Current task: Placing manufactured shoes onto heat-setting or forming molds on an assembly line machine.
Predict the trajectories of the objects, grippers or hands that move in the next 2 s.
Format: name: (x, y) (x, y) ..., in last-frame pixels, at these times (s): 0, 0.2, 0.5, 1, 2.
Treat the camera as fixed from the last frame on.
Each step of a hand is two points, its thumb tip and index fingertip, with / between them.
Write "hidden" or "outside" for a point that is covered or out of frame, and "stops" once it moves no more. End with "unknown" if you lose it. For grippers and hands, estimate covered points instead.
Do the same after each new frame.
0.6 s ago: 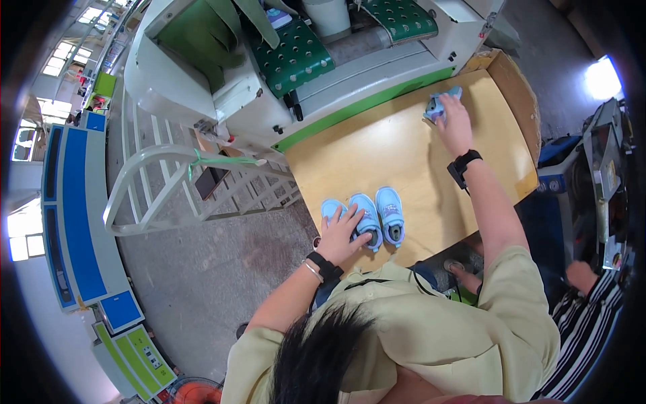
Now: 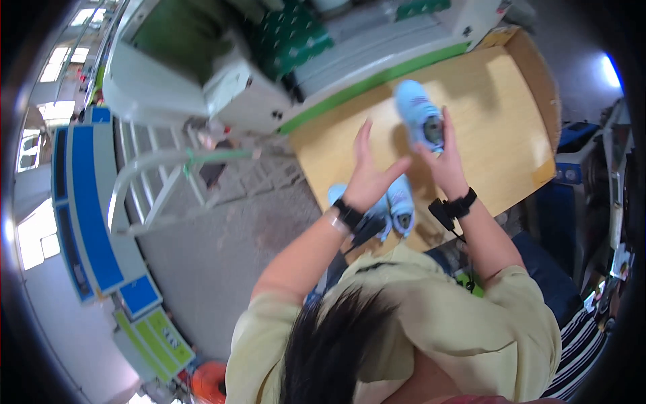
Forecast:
light blue child's sneaker: (420, 116) (364, 107) (277, 17) (275, 6) (275, 6)
light blue child's sneaker: (401, 205) (401, 205) (403, 194) outside outside
left hand: (400, 164)/(372, 126) (383, 124)/(345, 91) (296, 18)/(250, 11) (383, 174)/(379, 143) (371, 194)/(363, 172)
right hand: (423, 150)/(445, 113) (403, 205)/(414, 153) (407, 214)/(413, 177) outside (427, 213)/(440, 187)

